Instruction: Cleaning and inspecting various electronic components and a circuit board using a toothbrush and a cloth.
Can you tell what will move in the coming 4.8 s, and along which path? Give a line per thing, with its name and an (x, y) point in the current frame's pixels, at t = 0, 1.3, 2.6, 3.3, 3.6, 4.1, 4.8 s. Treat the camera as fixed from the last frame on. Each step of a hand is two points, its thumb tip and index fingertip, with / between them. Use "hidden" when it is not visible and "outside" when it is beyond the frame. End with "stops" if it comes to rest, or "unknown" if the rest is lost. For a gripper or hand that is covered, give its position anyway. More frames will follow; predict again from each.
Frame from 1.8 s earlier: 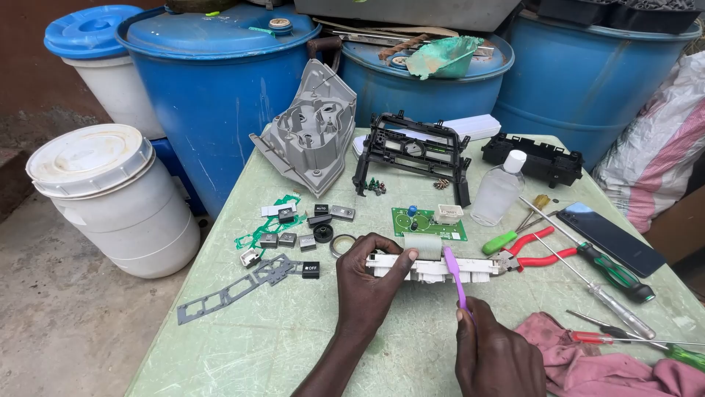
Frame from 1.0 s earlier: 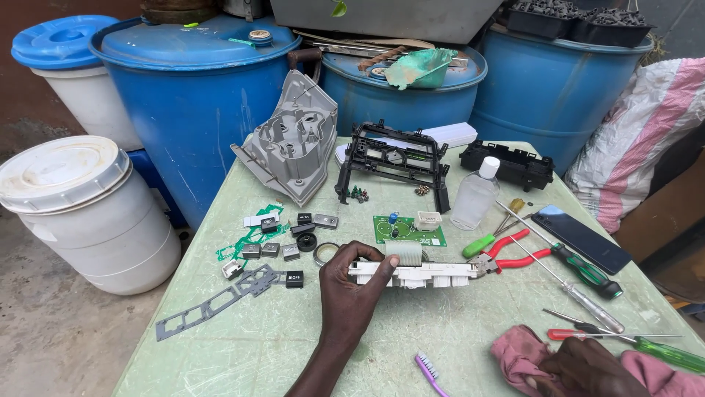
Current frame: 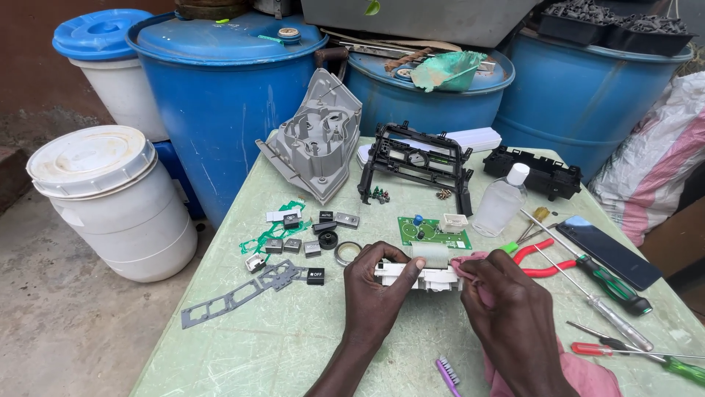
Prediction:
pink cloth: (501, 358) (509, 345) (491, 343) (474, 337) (468, 334) (470, 336) (473, 337)
right hand: (469, 286)/(462, 267) (485, 278)/(492, 281) (486, 305)/(478, 280) (476, 297)/(452, 269) (477, 299)/(449, 270) (479, 309)/(453, 269) (479, 302)/(465, 266)

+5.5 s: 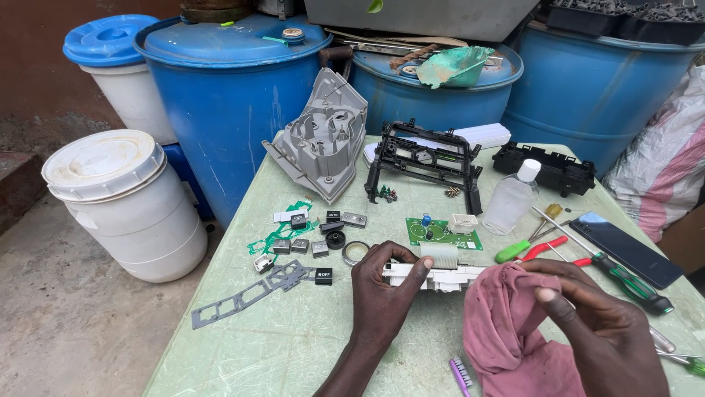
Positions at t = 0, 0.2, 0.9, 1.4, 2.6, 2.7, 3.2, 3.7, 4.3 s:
pink cloth: (514, 331) (570, 338) (530, 356) (513, 337) (502, 350) (501, 355) (500, 341) (497, 357) (495, 370)
right hand: (540, 290)/(517, 279) (617, 270)/(594, 280) (527, 279)/(517, 279) (503, 270)/(497, 268) (480, 275)/(474, 273) (478, 273)/(471, 273) (480, 270)/(469, 265) (467, 279)/(464, 271) (470, 276)/(470, 277)

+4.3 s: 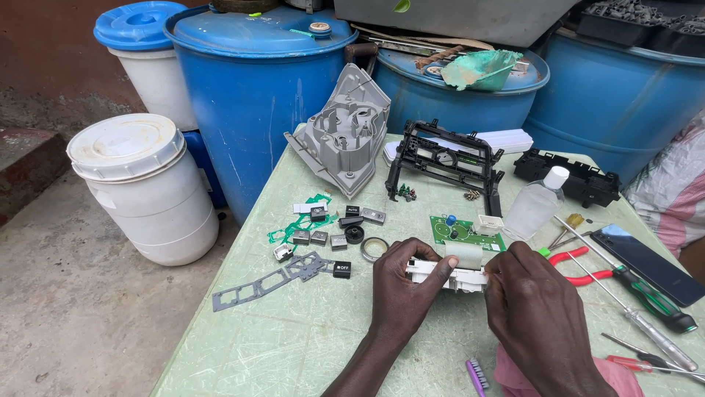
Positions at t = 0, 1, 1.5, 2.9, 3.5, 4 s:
white plastic control panel with attached circuit board: (464, 278) (445, 270) (439, 274) (483, 279) (482, 273) (479, 272)
pink cloth: (515, 373) (482, 336) (461, 344) (475, 343) stops
left hand: (453, 256)/(437, 266) (455, 286)/(446, 261) (452, 283)/(450, 262) (466, 300)/(461, 267) (466, 294)/(459, 264) (465, 289)/(459, 260)
right hand: (494, 278)/(493, 278) (469, 279)/(458, 266) (451, 266)/(451, 262) (484, 257)/(473, 228) (515, 205)/(551, 195) (594, 225)/(590, 235)

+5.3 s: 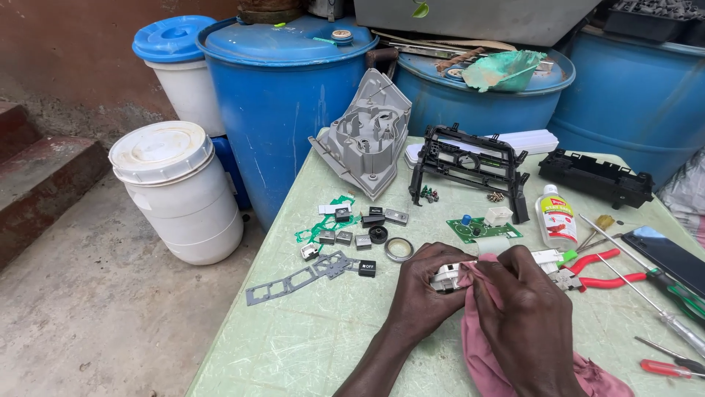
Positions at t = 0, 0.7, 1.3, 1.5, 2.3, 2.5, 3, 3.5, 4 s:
white plastic control panel with attached circuit board: (485, 268) (497, 268) (500, 263) (500, 268) (496, 258) stops
pink cloth: (485, 344) (560, 353) (491, 336) (496, 349) (489, 338) (506, 344) (496, 341) (495, 353) (483, 341)
right hand: (470, 278)/(472, 264) (582, 297)/(585, 285) (482, 291)/(482, 270) (504, 299)/(491, 286) (484, 293)/(472, 265) (514, 302)/(502, 276) (503, 291)/(501, 269) (508, 318)/(484, 300) (500, 333)/(502, 320)

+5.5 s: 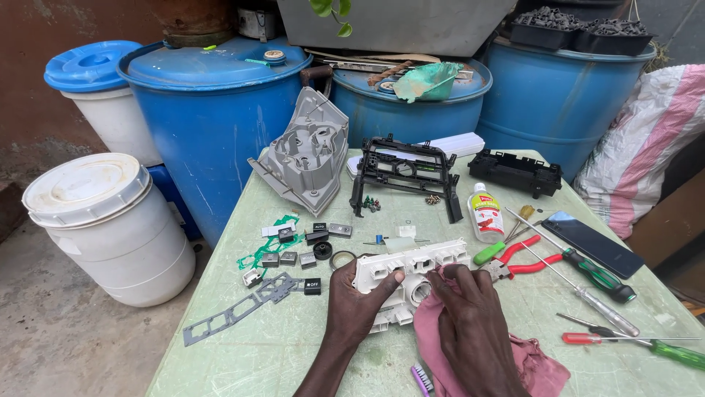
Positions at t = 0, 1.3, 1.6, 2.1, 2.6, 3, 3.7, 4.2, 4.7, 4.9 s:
pink cloth: (438, 336) (443, 329) (436, 333) (437, 338) (438, 336) (438, 338) (466, 322) (447, 335) (444, 323) (446, 322)
right hand: (452, 308)/(430, 271) (457, 297)/(442, 272) (442, 301)/(431, 266) (447, 309)/(433, 265) (455, 307)/(431, 262) (451, 306)/(423, 272) (406, 328)/(405, 277) (412, 347)/(405, 309) (423, 350)/(411, 305) (414, 351)/(400, 312)

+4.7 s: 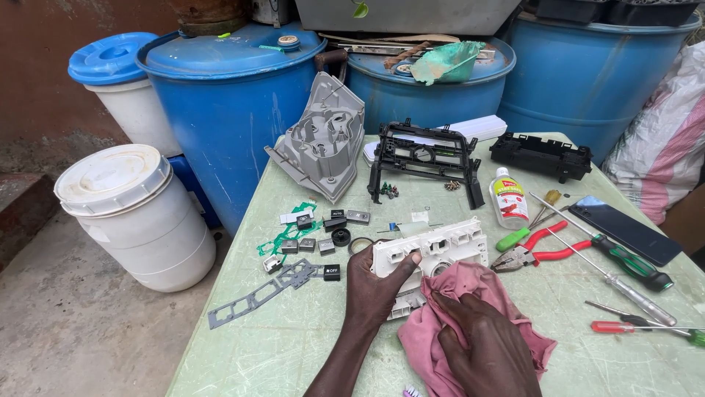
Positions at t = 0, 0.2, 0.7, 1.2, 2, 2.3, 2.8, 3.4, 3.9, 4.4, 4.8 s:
pink cloth: (468, 309) (471, 308) (464, 310) (476, 314) (472, 316) (474, 316) (480, 317) (475, 331) (487, 326) (479, 326) (472, 325)
right hand: (446, 335)/(434, 290) (437, 336)/(423, 297) (442, 330)/(432, 299) (436, 341)/(413, 303) (435, 340)/(410, 302) (440, 338)/(412, 300) (426, 335)/(418, 303) (474, 287)/(462, 270) (501, 283)/(506, 261) (488, 283)/(481, 263) (481, 287)/(471, 259)

